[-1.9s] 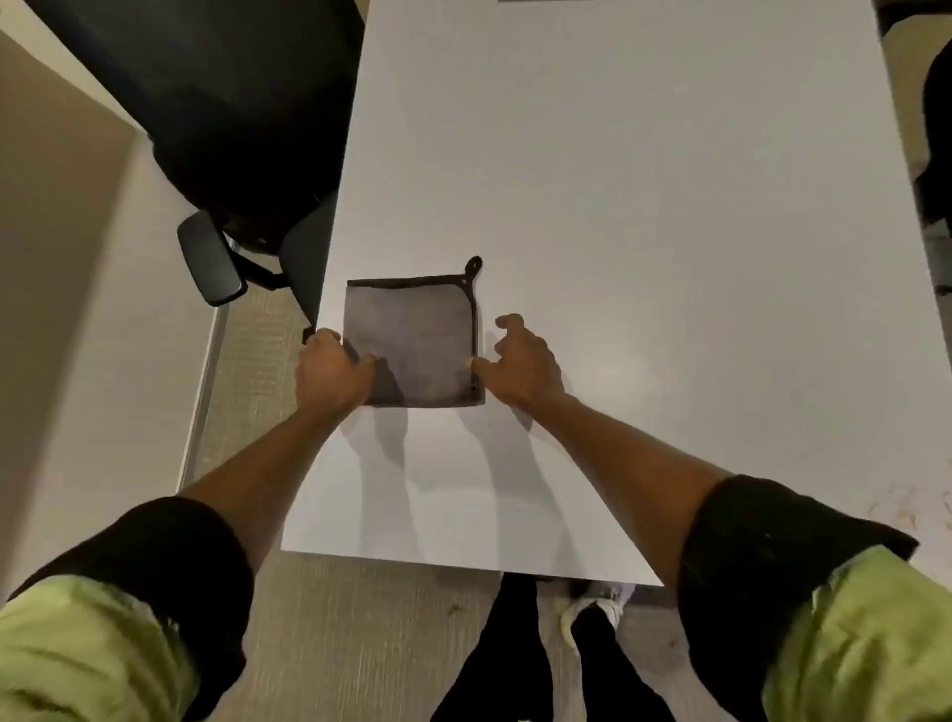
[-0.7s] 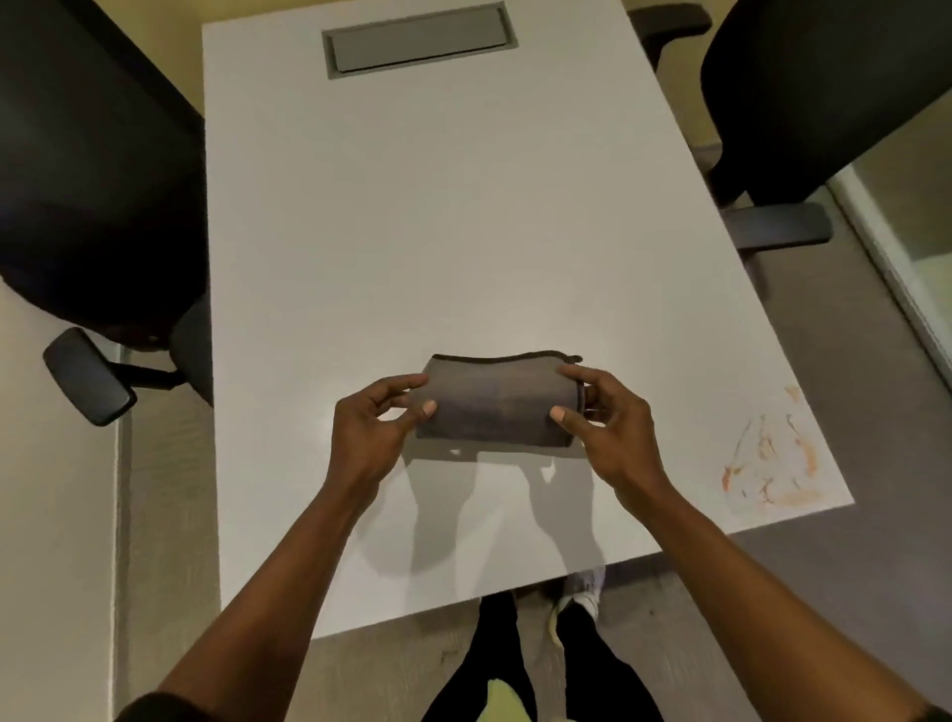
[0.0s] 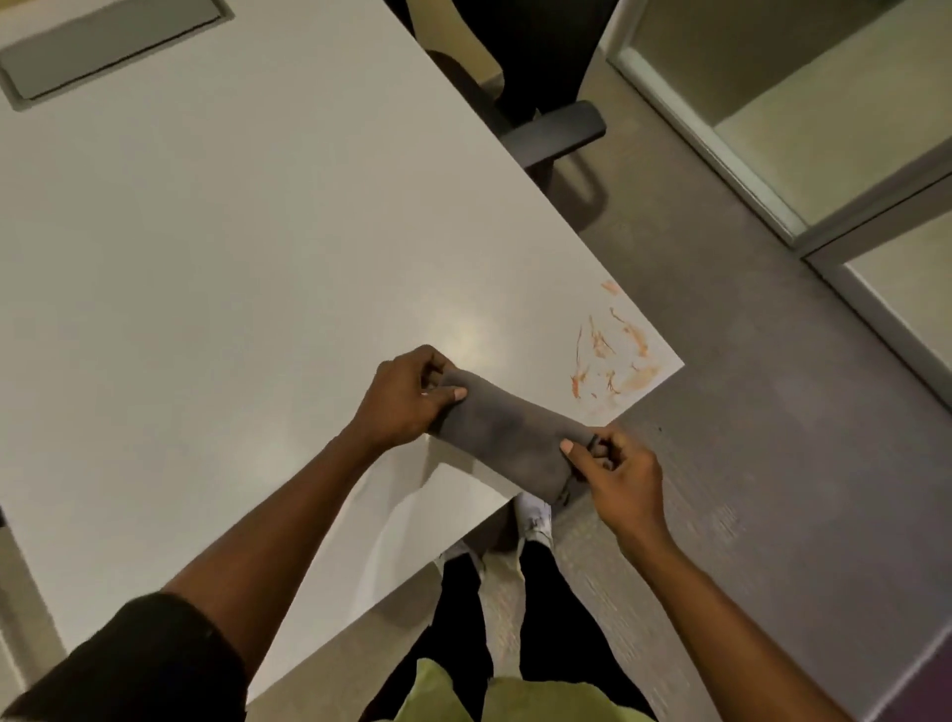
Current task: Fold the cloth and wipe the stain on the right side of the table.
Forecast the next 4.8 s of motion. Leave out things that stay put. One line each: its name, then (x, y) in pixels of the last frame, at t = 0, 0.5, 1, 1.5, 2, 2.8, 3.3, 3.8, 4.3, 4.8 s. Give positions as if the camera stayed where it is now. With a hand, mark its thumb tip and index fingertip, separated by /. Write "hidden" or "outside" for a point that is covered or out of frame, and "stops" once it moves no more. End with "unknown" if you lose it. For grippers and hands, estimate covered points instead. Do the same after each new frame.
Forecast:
gray cloth with black trim: (510, 435) (526, 407) (544, 365) (551, 363) (558, 365) (575, 404) (582, 398) stops
left hand: (458, 388)/(447, 379) (480, 372)/(455, 345) (477, 440)/(445, 394) (486, 435)/(453, 392) (491, 436)/(452, 393) (506, 429)/(463, 396) (517, 427)/(464, 395) stops
right hand: (566, 443)/(579, 449) (542, 451)/(551, 402) (520, 393)/(514, 346) (531, 391)/(528, 343) (536, 392)/(535, 343) (555, 439)/(551, 388) (561, 432)/(564, 378) (562, 420)/(566, 369) (556, 423)/(556, 371) (564, 424)/(565, 371)

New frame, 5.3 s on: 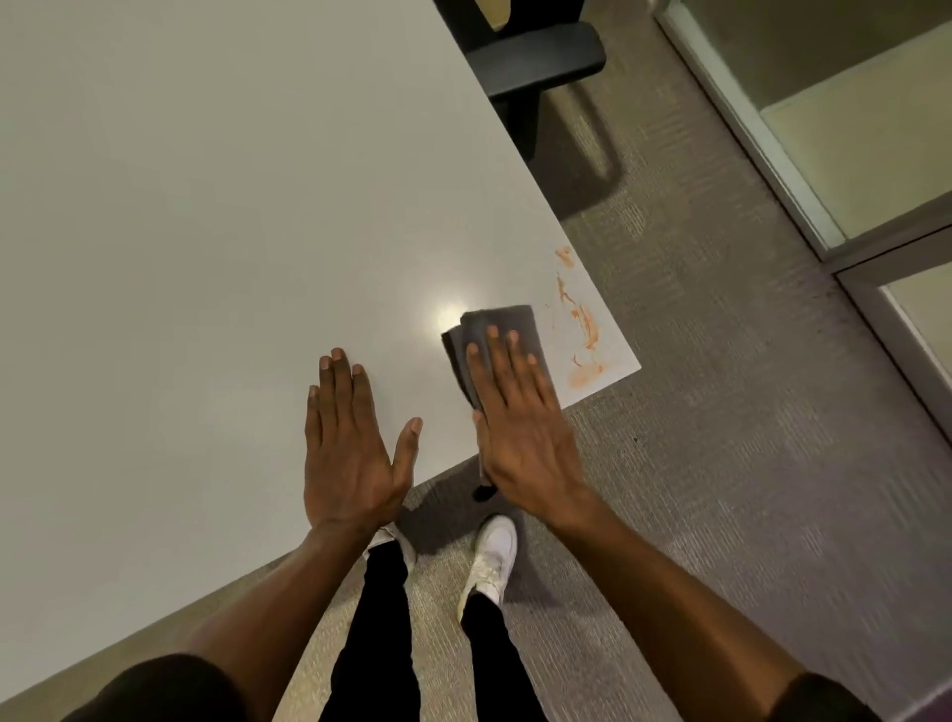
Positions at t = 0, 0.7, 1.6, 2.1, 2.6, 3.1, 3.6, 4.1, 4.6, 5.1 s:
gray cloth with black trim: (504, 374) (526, 311) (527, 357) (534, 347) (524, 359) (540, 305) (554, 264) (557, 266) (550, 313) (562, 330)
right hand: (478, 405)/(487, 340) (505, 343)/(510, 272) (508, 394)/(517, 314) (512, 388)/(524, 302) (506, 403)/(512, 320) (520, 347)/(531, 266) (530, 299)/(549, 227) (536, 291)/(554, 220) (534, 352)/(550, 269) (552, 360)/(563, 287)

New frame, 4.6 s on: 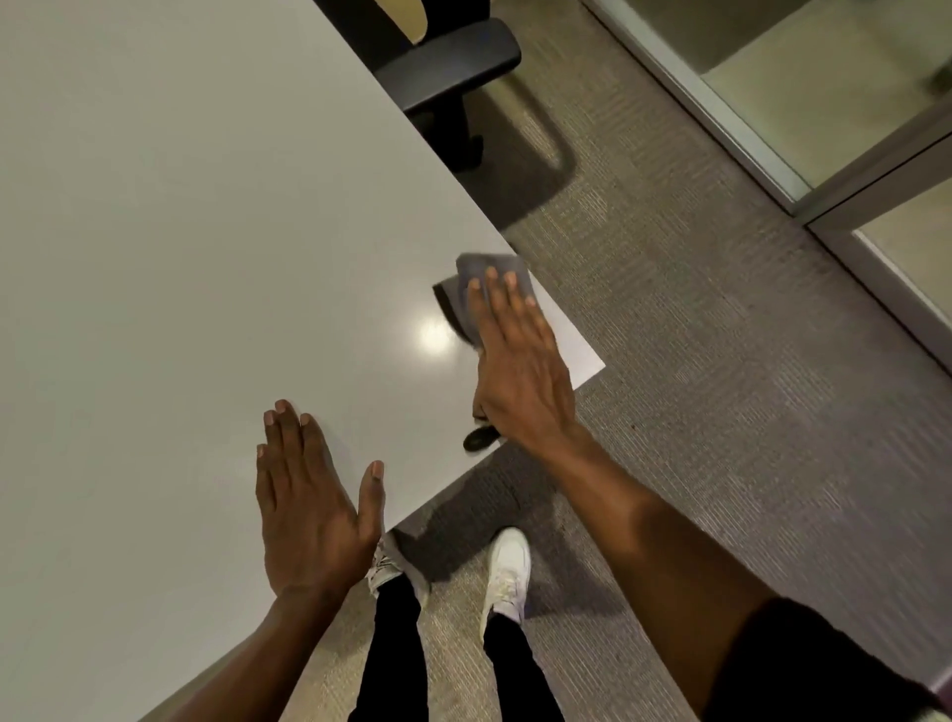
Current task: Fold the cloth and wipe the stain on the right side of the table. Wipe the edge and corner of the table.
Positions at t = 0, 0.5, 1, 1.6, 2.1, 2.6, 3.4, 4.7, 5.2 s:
gray cloth with black trim: (498, 325) (513, 341) (546, 343) (571, 333) (527, 299) (488, 349) (477, 328) (488, 372) (542, 407)
right hand: (490, 367)/(489, 279) (509, 373)/(505, 296) (539, 376)/(544, 298) (571, 363)/(590, 295) (524, 332)/(526, 253) (485, 400)/(472, 307) (483, 366)/(462, 286) (470, 426)/(484, 334) (519, 430)/(578, 400)

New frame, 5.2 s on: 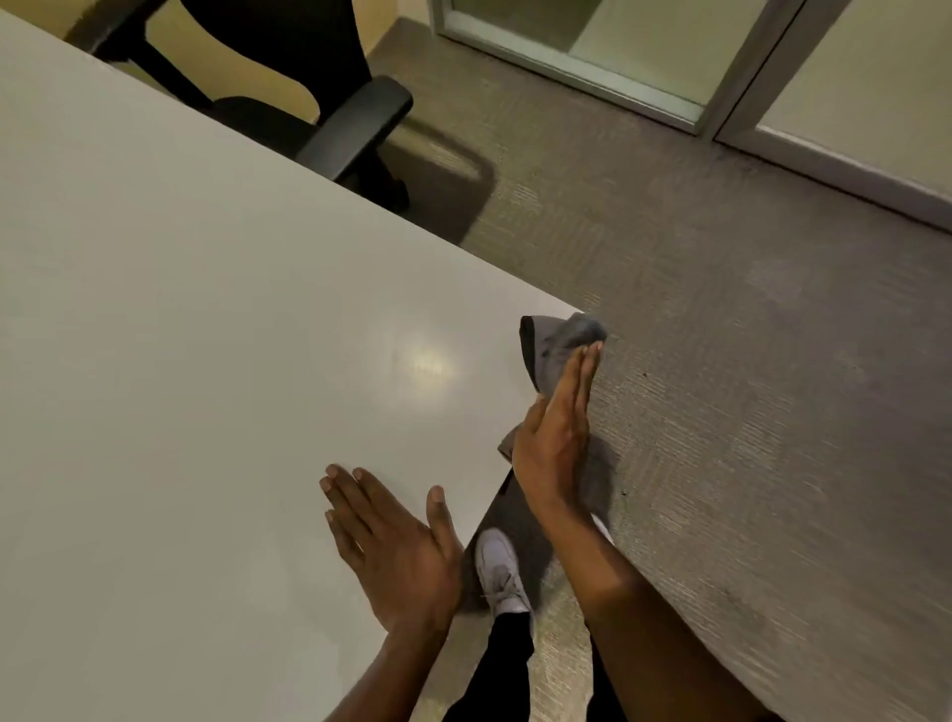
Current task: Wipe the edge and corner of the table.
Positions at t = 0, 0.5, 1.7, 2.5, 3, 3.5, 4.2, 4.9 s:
gray cloth with black trim: (556, 375) (556, 415) (574, 381) (587, 370) (593, 365) (639, 356) (600, 306) (584, 311)
left hand: (428, 488)/(349, 475) (437, 469)/(374, 436) (549, 336)/(479, 302) (542, 340)/(481, 308) (548, 341)/(479, 305) (562, 332)/(472, 295) (578, 324)/(479, 288) (577, 322)/(478, 286)
right hand: (545, 404)/(584, 356) (547, 429)/(584, 383) (569, 403)/(598, 361) (585, 382)/(608, 339) (589, 375)/(605, 331) (642, 367)/(635, 329) (616, 320)/(582, 280) (609, 321)/(571, 287)

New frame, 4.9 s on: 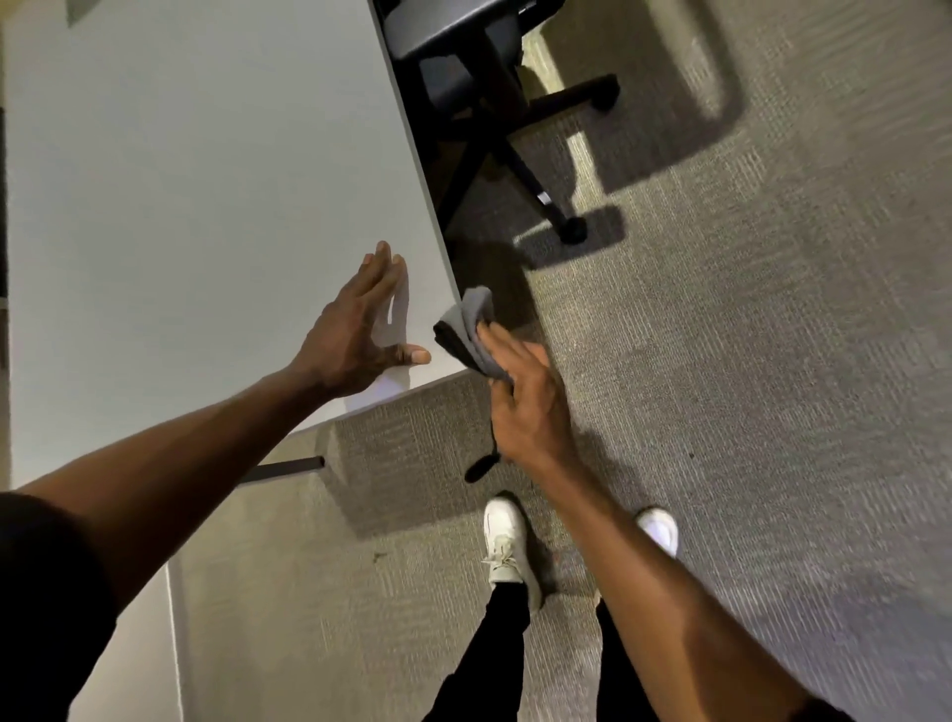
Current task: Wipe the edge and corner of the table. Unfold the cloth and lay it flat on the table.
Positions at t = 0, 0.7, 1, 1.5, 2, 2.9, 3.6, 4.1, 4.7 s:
gray cloth with black trim: (479, 350) (475, 362) (450, 276) (444, 266) (465, 319) (440, 317) (349, 391) (372, 388) (132, 422)
left hand: (437, 355)/(397, 254) (439, 341)/(396, 252) (437, 348)/(394, 253) (432, 338)/(393, 251) (434, 350)/(389, 252) (374, 361)/(314, 289) (231, 354)/(198, 325) (231, 354)/(200, 327) (68, 392)/(130, 427)
right hand: (500, 378)/(486, 317) (503, 389)/(484, 333) (482, 297)/(458, 248) (477, 290)/(451, 240) (493, 349)/(473, 300) (461, 346)/(442, 281) (361, 438)/(321, 367) (390, 445)/(355, 364) (201, 454)/(127, 394)

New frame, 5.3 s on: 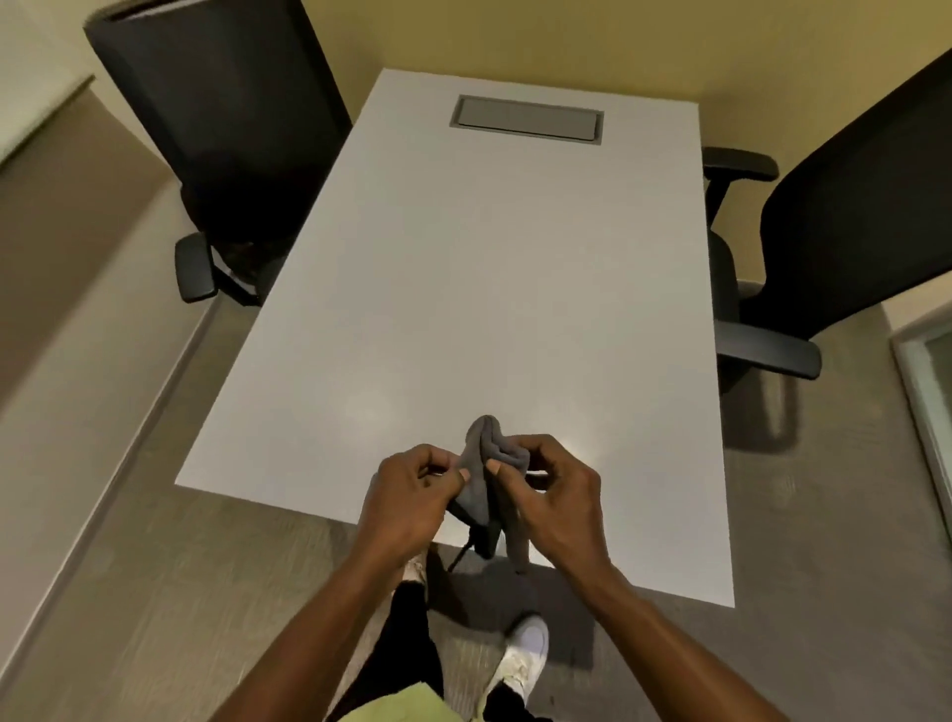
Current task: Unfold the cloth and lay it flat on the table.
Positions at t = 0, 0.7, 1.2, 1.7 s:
gray cloth with black trim: (491, 479) (310, 322) (342, 290) (357, 296)
left hand: (463, 466)/(468, 468) (262, 309)/(264, 296) (307, 253)/(313, 251) (344, 327)/(339, 264)
right hand: (496, 462)/(503, 444) (365, 310)/(357, 303) (396, 266)/(381, 258) (378, 326)/(386, 281)

